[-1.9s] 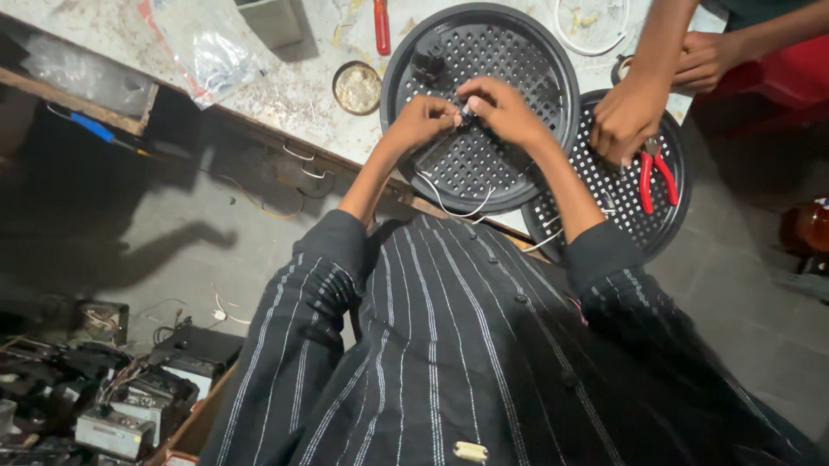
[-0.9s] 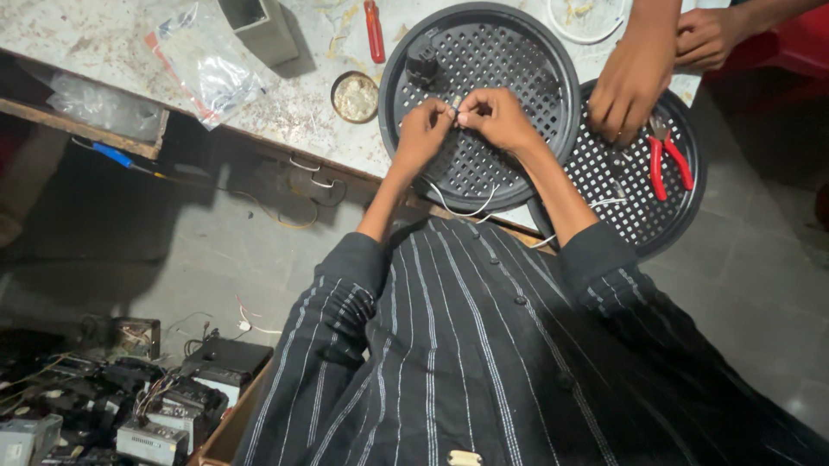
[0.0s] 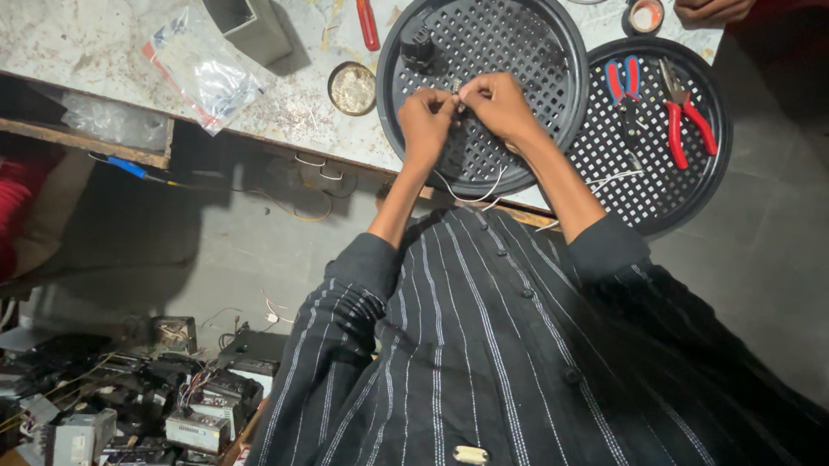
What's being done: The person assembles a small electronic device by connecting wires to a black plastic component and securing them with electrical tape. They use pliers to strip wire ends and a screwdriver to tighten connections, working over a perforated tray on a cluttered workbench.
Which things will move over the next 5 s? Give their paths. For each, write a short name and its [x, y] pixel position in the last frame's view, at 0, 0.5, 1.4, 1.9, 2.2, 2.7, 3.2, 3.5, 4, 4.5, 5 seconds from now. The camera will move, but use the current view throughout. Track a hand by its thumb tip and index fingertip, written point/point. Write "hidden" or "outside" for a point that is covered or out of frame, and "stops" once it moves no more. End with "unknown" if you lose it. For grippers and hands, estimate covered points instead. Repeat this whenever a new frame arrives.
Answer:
white wire with connector strip: [435, 170] [434, 170] [424, 154] [423, 156] [424, 161] [423, 162] [424, 157] [426, 146] [423, 152] stops
left hand: [457, 95]/[453, 100] [460, 95]/[451, 91] [446, 83]/[450, 86] [449, 89]/[442, 83] [447, 89]/[449, 86] [450, 100]/[457, 92] [446, 96]/[447, 90] [442, 95]/[439, 81] [441, 88]/[437, 75] [442, 86]/[433, 74] [449, 92]/[436, 79]
right hand: [454, 89]/[451, 93] [465, 71]/[441, 95] [442, 76]/[440, 69] [446, 82]/[442, 74] [444, 83]/[443, 73] [429, 88]/[431, 82] [442, 93]/[440, 90] [439, 91]/[438, 90] [439, 88]/[438, 90] [435, 95]/[432, 95] [451, 92]/[460, 60]

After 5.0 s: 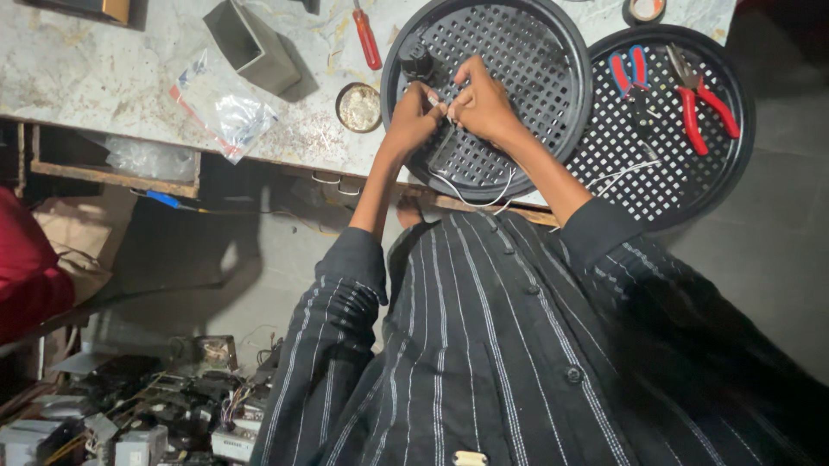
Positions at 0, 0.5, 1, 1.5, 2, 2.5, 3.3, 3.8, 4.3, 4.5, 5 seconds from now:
white wire with connector strip: [434, 163] [438, 155] [441, 158] [433, 146] [413, 136] [420, 160] [429, 186] [450, 166] [456, 131] stops
clear plastic bag of zip ties: [224, 107] [224, 107] [224, 107] [224, 107] [224, 107] [224, 107] [224, 107] [224, 107] [224, 107] [209, 63] [240, 90]
left hand: [449, 103]/[435, 92] [453, 92]/[442, 95] [453, 86]/[447, 96] [454, 91]/[451, 84] [431, 71]/[430, 67] [431, 94]/[421, 89] [435, 91]/[428, 89] [439, 81]/[432, 77] [248, 71]/[243, 72] [262, 66]/[246, 57] [265, 93]/[264, 88]
right hand: [449, 103]/[455, 71] [465, 103]/[477, 73] [473, 134]/[468, 106] [452, 86]/[445, 66] [445, 69]/[441, 67] [437, 52]/[426, 43] [433, 75]/[429, 70] [470, 55]/[466, 47] [550, 35]/[544, 28] [582, 56]/[576, 47] [512, 138]/[502, 136]

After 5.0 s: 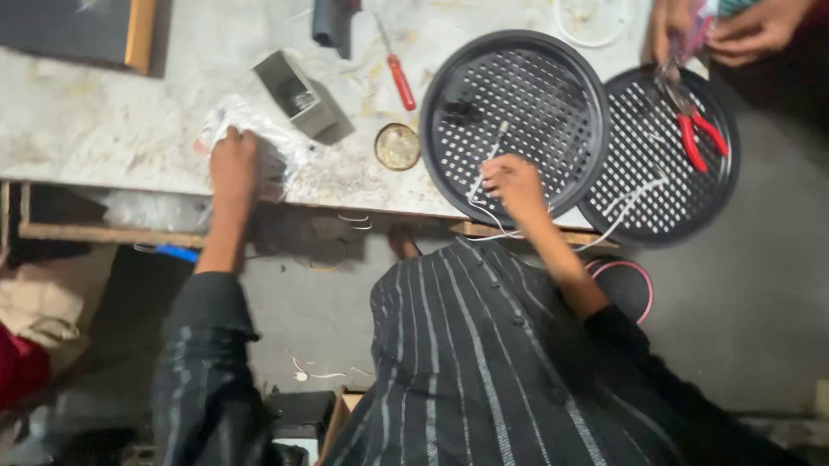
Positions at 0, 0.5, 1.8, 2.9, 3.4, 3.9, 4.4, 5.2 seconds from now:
clear plastic bag of zip ties: [259, 146] [259, 140] [295, 157] [289, 165] [286, 164] [274, 171] stops
white zip tie: hidden hidden hidden hidden hidden [336, 176] [499, 137] [503, 138]
left hand: [250, 139]/[249, 134] [236, 152]/[260, 127] [297, 149]/[295, 137] [270, 152]/[277, 154] [270, 131]/[269, 134] [326, 169]/[328, 172] [429, 163]/[394, 161] [430, 132]/[394, 124]
right hand: [492, 169]/[483, 168] [436, 215]/[432, 213] [346, 178]/[338, 166] [322, 185]/[299, 154] [309, 185]/[292, 152] [347, 178]/[344, 171] [515, 146]/[515, 143] [531, 144]/[527, 142]

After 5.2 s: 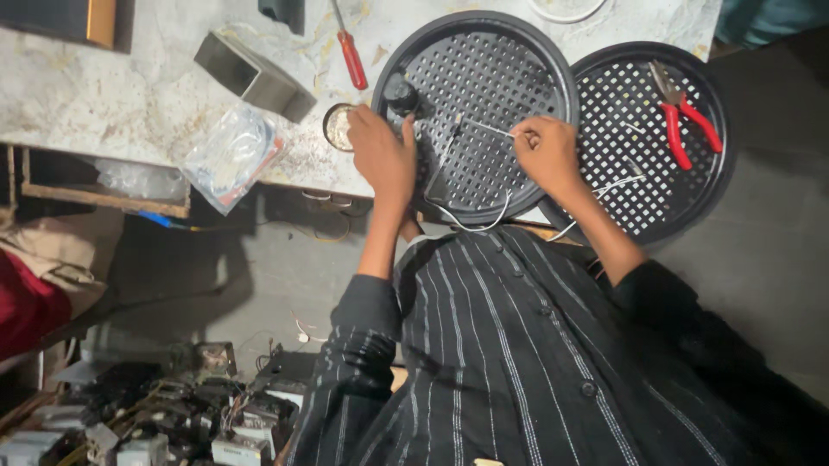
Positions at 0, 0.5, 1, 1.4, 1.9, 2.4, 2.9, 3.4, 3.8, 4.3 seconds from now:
white zip tie: [490, 127] [495, 137] [489, 137] [492, 133] [496, 131] [494, 133] [477, 125] [479, 131] [473, 131] [469, 122]
black drill battery: [400, 97] [377, 7] [371, 15] stops
left hand: [409, 119]/[369, 110] [401, 9]/outside [410, 146]/[378, 138] [375, 144]/[386, 139] [402, 135]/[420, 128] [397, 137]/[421, 129] [378, 137]/[385, 134] [413, 142]/[411, 116] [445, 127]/[444, 119] [462, 116]/[460, 117]
right hand: [519, 135]/[516, 132] [523, 146]/[521, 144] [517, 147]/[514, 143] [521, 140]/[517, 139] [523, 140]/[520, 137] [519, 138]/[517, 135] [501, 125]/[501, 121] [495, 136]/[492, 130] [493, 129]/[497, 134] [481, 120]/[481, 120]

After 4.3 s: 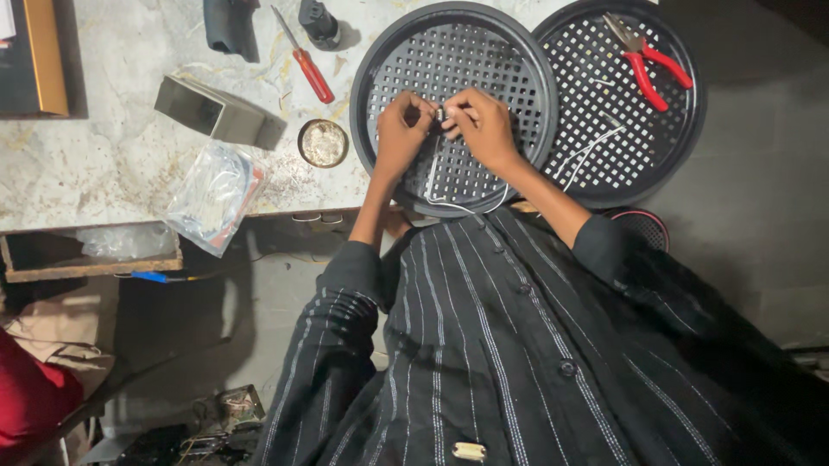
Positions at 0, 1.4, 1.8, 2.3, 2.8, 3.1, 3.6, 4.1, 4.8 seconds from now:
white wire with connector strip: [431, 183] [430, 181] [431, 179] [430, 181] [428, 182] [436, 196] [452, 205] stops
left hand: [430, 108]/[429, 110] [444, 111]/[440, 106] [443, 112]/[440, 106] [442, 108]/[439, 99] [443, 107]/[436, 93] [425, 119]/[415, 117] [433, 116]/[422, 116] stops
right hand: [450, 108]/[450, 108] [448, 105]/[442, 97] [449, 106]/[451, 102] [453, 108]/[449, 103] [454, 95]/[455, 93] [443, 92]/[437, 82] [429, 99]/[422, 96] [418, 97]/[420, 100] [408, 99]/[415, 100]

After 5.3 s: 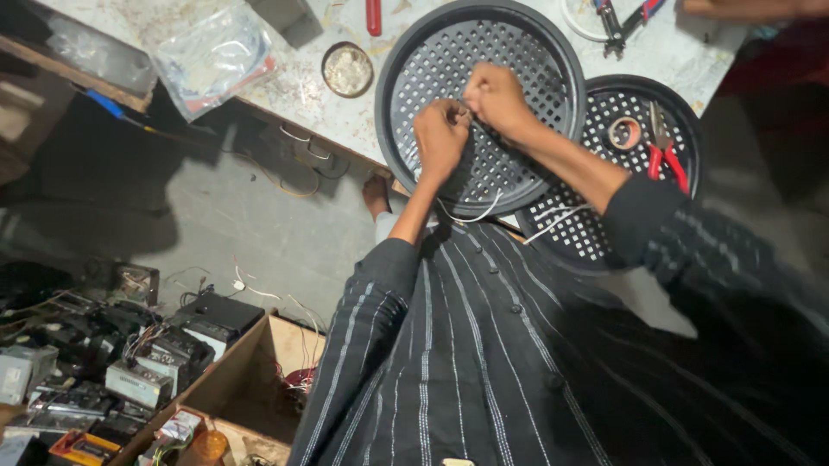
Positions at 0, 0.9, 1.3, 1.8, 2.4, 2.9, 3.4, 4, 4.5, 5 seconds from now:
white wire with connector strip: [439, 199] [445, 214] [435, 207] [420, 189] [432, 188] [430, 192] [441, 202] [444, 213] stops
white zip tie: [468, 109] hidden hidden [473, 115] [490, 123] [490, 123] [487, 128] [492, 133] [487, 136] [484, 135]
red and blue wire stripper: [620, 28] [620, 28] [603, 21] [534, 260] [534, 290] [547, 284] [497, 116] [506, 113] [504, 112] [492, 104]
left hand: [467, 115]/[461, 111] [469, 120]/[460, 118] [463, 118]/[454, 105] [465, 125]/[458, 114] [456, 144]/[453, 143] [472, 138]/[465, 133] [474, 136]/[466, 132] [476, 139]/[471, 136] stops
right hand: [460, 87]/[463, 93] [513, 2]/[508, 4] [613, 25]/[610, 14] [544, 239]/[525, 222] [554, 296]/[531, 283] [538, 275]/[516, 283] [492, 124]/[498, 122] [488, 132]/[490, 133] [490, 129]/[492, 132] [483, 127]/[481, 131]

